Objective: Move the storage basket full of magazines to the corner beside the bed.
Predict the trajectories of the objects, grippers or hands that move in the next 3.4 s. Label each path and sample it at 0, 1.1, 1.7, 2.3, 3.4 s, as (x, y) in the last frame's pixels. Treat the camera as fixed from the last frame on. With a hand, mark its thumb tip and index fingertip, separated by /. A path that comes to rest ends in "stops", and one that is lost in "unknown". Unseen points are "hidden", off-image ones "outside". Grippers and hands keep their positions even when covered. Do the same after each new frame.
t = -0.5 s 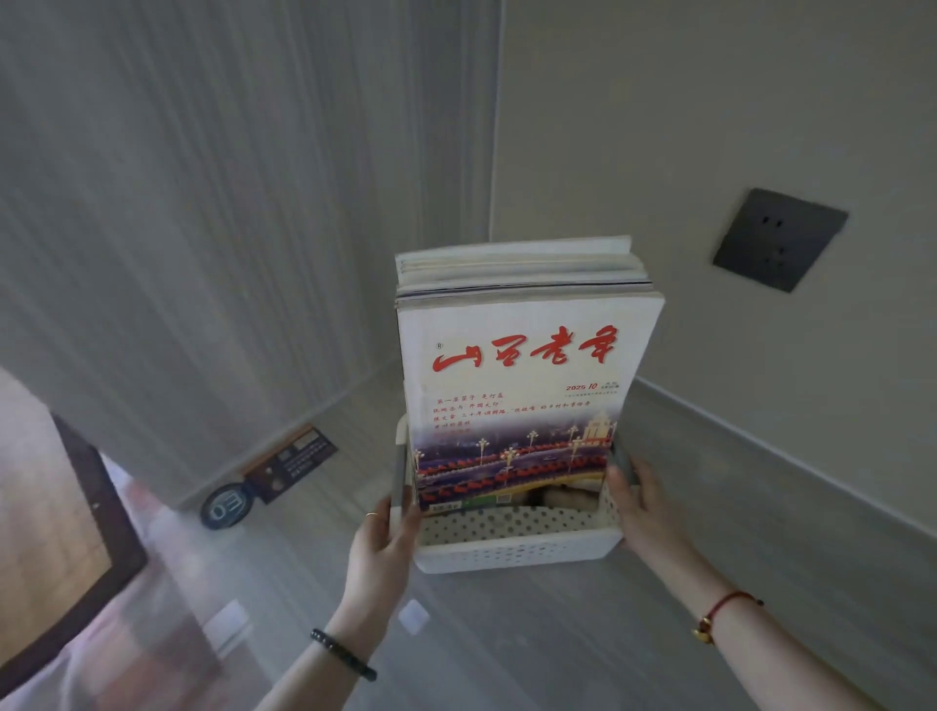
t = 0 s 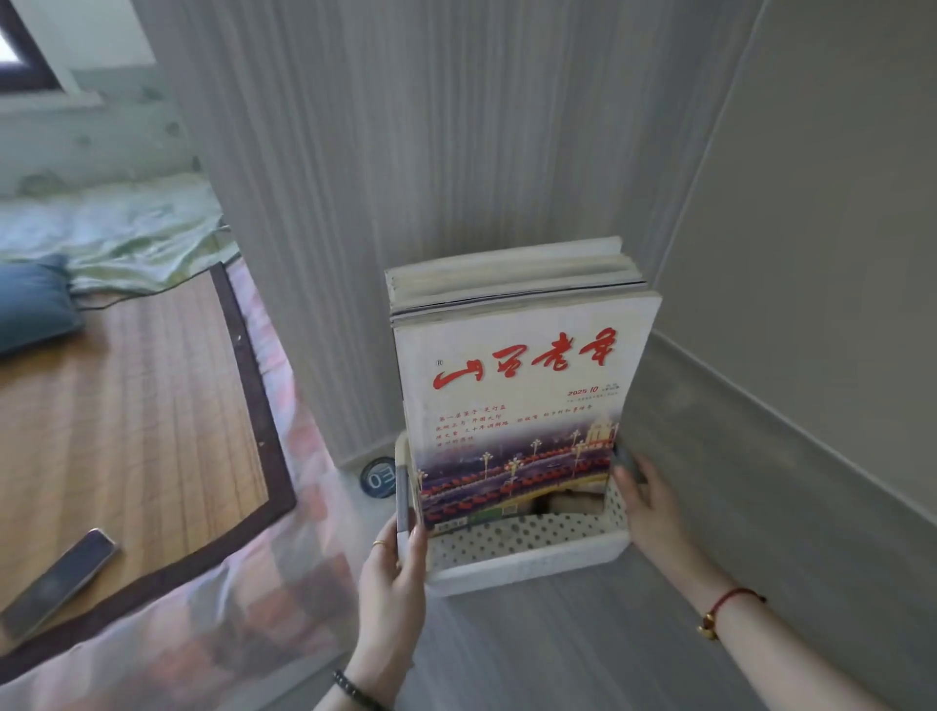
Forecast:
white perforated plastic basket: (523, 542) (451, 457) stops
stack of magazines: (518, 390) (415, 342) (413, 333) (420, 346) (427, 352)
left hand: (424, 522)/(435, 510) (373, 367)/(271, 315) (390, 321)/(321, 288) (386, 313)/(340, 290) (335, 297)/(327, 267)
right hand: (610, 462)/(601, 445) (523, 228)/(516, 236) (506, 202)/(466, 237) (512, 212)/(484, 241) (497, 206)/(486, 234)

